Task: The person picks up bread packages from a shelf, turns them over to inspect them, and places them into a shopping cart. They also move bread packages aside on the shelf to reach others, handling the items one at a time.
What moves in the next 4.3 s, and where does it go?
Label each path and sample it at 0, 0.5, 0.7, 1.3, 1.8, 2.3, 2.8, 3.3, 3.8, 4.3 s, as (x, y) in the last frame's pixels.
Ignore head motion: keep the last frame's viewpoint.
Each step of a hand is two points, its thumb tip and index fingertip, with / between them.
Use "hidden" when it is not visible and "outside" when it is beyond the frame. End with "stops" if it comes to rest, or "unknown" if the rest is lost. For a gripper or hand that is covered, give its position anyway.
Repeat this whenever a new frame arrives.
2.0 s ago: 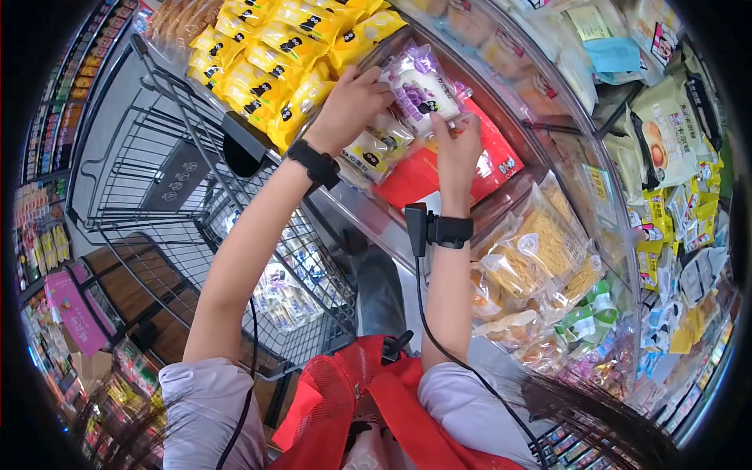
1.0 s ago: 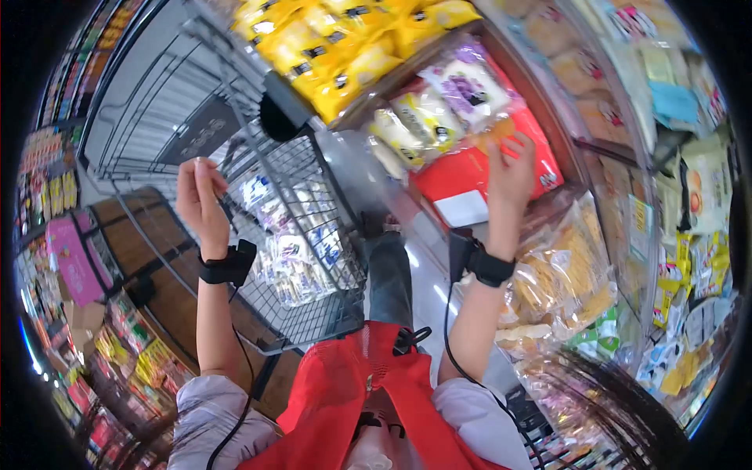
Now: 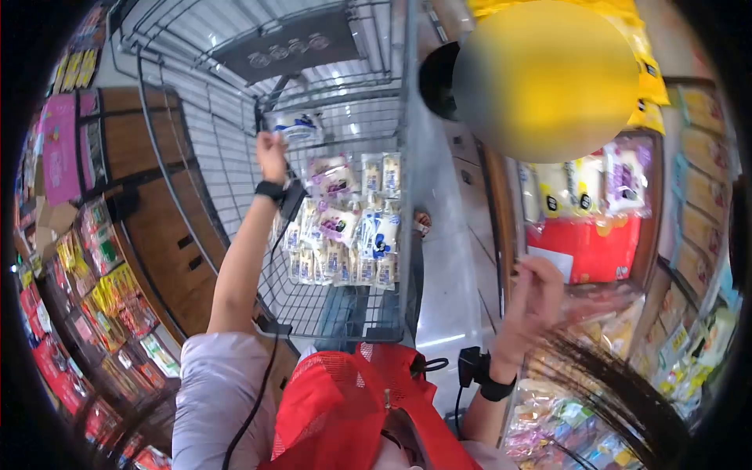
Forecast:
blue-label bread package: (297, 127) (492, 301) (529, 296) (570, 302) (555, 229) (553, 205) (538, 208) (534, 200) (532, 191) (532, 191)
yellow-label bread package: (586, 186) (586, 186) (586, 186) (584, 200) (590, 201) (601, 200) (591, 199) stops
left hand: (278, 133)/(276, 139) (458, 284)/(465, 284) (540, 230)/(555, 216) (592, 181)/(610, 179) (603, 182)/(615, 179) (601, 196)/(621, 186) (551, 196)/(572, 191) (556, 194)/(577, 189) (551, 194)/(574, 187) (555, 209)/(613, 193)
right hand: (520, 274)/(525, 261) (495, 328)/(518, 287) (534, 322)/(548, 298) (572, 322)/(586, 308) (558, 250)/(575, 236) (560, 221)/(576, 218) (541, 231)/(539, 225) (535, 213)/(535, 202) (552, 233)/(550, 235) (603, 221)/(593, 220)

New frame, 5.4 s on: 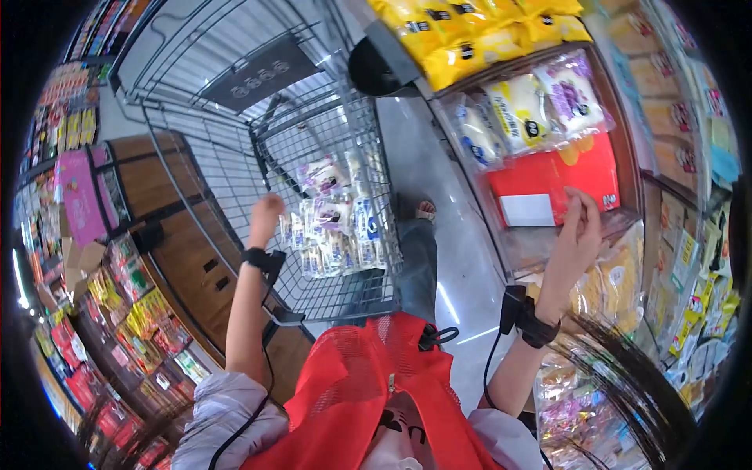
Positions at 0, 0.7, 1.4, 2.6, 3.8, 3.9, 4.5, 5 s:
purple-label bread package: (331, 215) (330, 213) (381, 237) (570, 102) stops
purple-label bread package: (323, 177) (323, 177) hidden hidden (299, 196) (327, 226) (518, 116) (515, 122)
left hand: (276, 203)/(278, 206) (318, 217)/(310, 217) (331, 231)/(320, 228) (291, 131)/(302, 119) (281, 205)/(280, 193) (297, 229)/(300, 215) (488, 174)/(490, 138) (378, 164)/(390, 143)
right hand: (574, 199)/(568, 190) (453, 238)/(452, 231) (413, 262)/(442, 219) (576, 141)/(599, 148) (400, 249)/(410, 221) (362, 258)/(370, 216) (535, 130)/(525, 143) (546, 158)/(542, 171)

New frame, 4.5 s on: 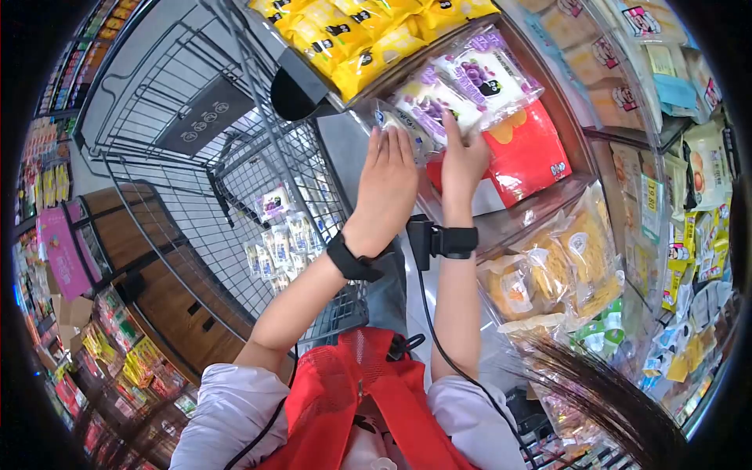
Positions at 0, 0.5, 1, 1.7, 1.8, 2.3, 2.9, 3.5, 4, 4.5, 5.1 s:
purple-label bread package: (489, 78) (489, 78) (489, 78) (489, 78) (489, 78) (489, 78) (489, 78) (502, 88) (500, 75) (485, 81) (485, 81)
purple-label bread package: (275, 204) (276, 203) (278, 201) (304, 248) (348, 231) (472, 189) (511, 182) (527, 170) (524, 175) (491, 173) (413, 126)
left hand: (409, 170)/(402, 134) (296, 182)/(301, 160) (272, 212)/(263, 220) (263, 249)/(250, 253) (300, 235)/(286, 234) (394, 136)/(410, 115) (444, 100)/(462, 80) (465, 79)/(503, 61) (464, 68)/(513, 47) (406, 106)/(429, 93) (367, 141)/(390, 122)
right hand: (448, 114)/(447, 131) (464, 139)/(469, 154) (431, 205)/(431, 199) (308, 266)/(330, 213) (340, 259)/(360, 214) (478, 202)/(497, 192) (523, 195)/(536, 190) (541, 184)/(554, 182) (535, 191)/(550, 186) (507, 187)/(519, 178) (431, 148)/(440, 139)

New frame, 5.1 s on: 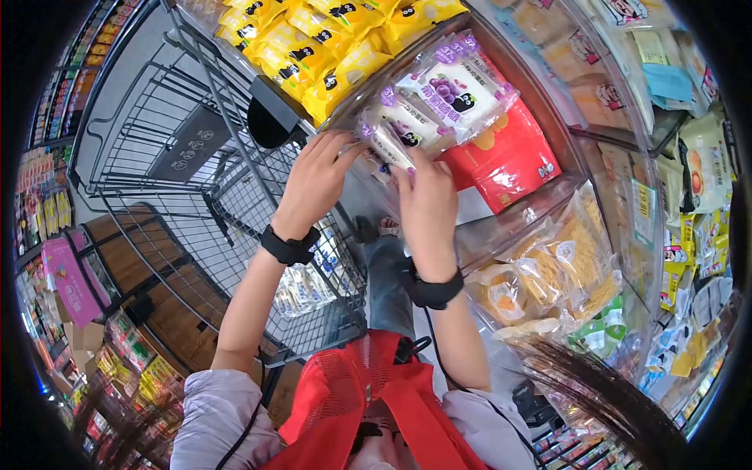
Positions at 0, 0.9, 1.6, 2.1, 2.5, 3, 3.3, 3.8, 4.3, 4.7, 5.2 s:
purple-label bread package: (457, 90) (457, 90) (494, 48) stops
purple-label bread package: (411, 120) (413, 122) (463, 86) (467, 79) (458, 87) (451, 92) stops
left hand: (340, 167)/(360, 145) (364, 163)/(387, 121) (453, 86)/(444, 106) (445, 79)/(438, 99) (416, 88)/(414, 93) (249, 149)/(264, 141) (207, 261)/(217, 257) (306, 284)/(293, 280) (305, 279)/(298, 274) (314, 262)/(303, 256) (311, 264)/(305, 257)
right hand: (403, 169)/(412, 158) (441, 145)/(438, 146) (541, 87)/(536, 77) (530, 93)/(528, 77) (483, 122)/(493, 130) (476, 144)/(477, 158) (410, 222)/(411, 217) (299, 279)/(303, 276) (308, 306)/(311, 301) (339, 322)/(341, 316) (336, 323)/(337, 319)

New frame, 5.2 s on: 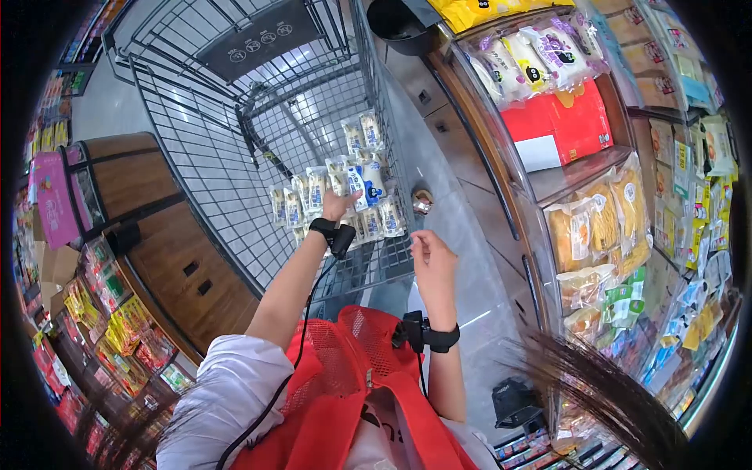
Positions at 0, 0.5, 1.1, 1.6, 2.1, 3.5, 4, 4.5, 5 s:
purple-label bread package: (504, 70) (504, 70) (504, 70) (504, 70) hidden (609, 90) (572, 67) (586, 51) (580, 58)
blue-label bread package: (367, 184) (353, 197) (559, 115) (531, 103) (530, 86) (554, 72) stops
small clear-wrapped bread package: (338, 179) (307, 204) (482, 57) (501, 67) (532, 101) (578, 115) (521, 16) (531, 20) (540, 76)
left hand: (359, 193)/(348, 188) (341, 218)/(334, 199) (495, 67)/(509, 44) (512, 48)/(536, 46) (533, 84)/(555, 81) (608, 79)/(608, 63) (564, 31)/(547, 32) (568, 42)/(559, 37) (539, 55)/(562, 56)
right hand: (416, 240)/(415, 236) (363, 214)/(381, 190) (587, 125)/(600, 116) (569, 106)/(578, 94) (556, 89)/(564, 76) (620, 103)/(627, 96) (591, 63)/(587, 67) (598, 49)/(602, 59) (596, 67)/(597, 70)

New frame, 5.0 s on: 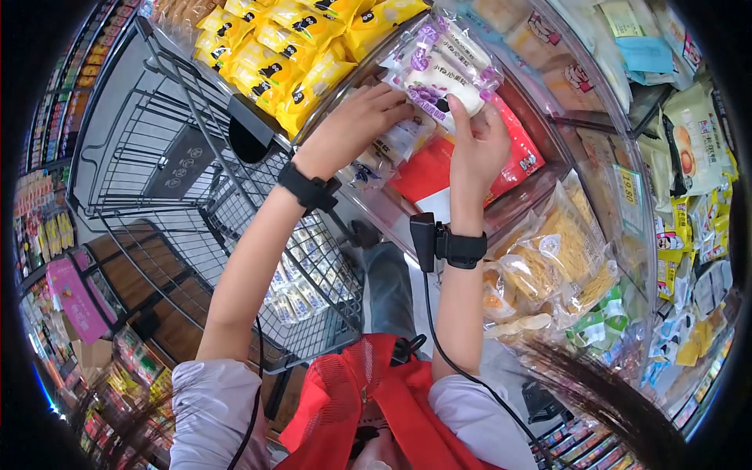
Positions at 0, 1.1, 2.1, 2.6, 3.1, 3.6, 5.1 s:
purple-label bread package: (452, 65) (452, 65) (452, 65) (441, 102) (447, 94) (446, 54) hidden
purple-label bread package: (443, 89) (445, 84) (439, 103) (458, 159) (453, 153) (459, 115) (444, 71)
small clear-wrapped bread package: (405, 133) (427, 133) (406, 157) (422, 136) (418, 142) (431, 140) (437, 130)
left hand: (377, 123)/(409, 105) (404, 129)/(433, 109) (391, 142)/(413, 137) (406, 128)/(425, 118) (403, 133)/(423, 118) (411, 143)/(432, 118) (412, 114)/(439, 109)
right hand: (456, 99)/(466, 99) (460, 105)/(470, 101) (449, 129)/(462, 133) (457, 179)/(473, 180) (441, 160)/(453, 142) (479, 145)/(496, 126) (427, 140)/(427, 131)

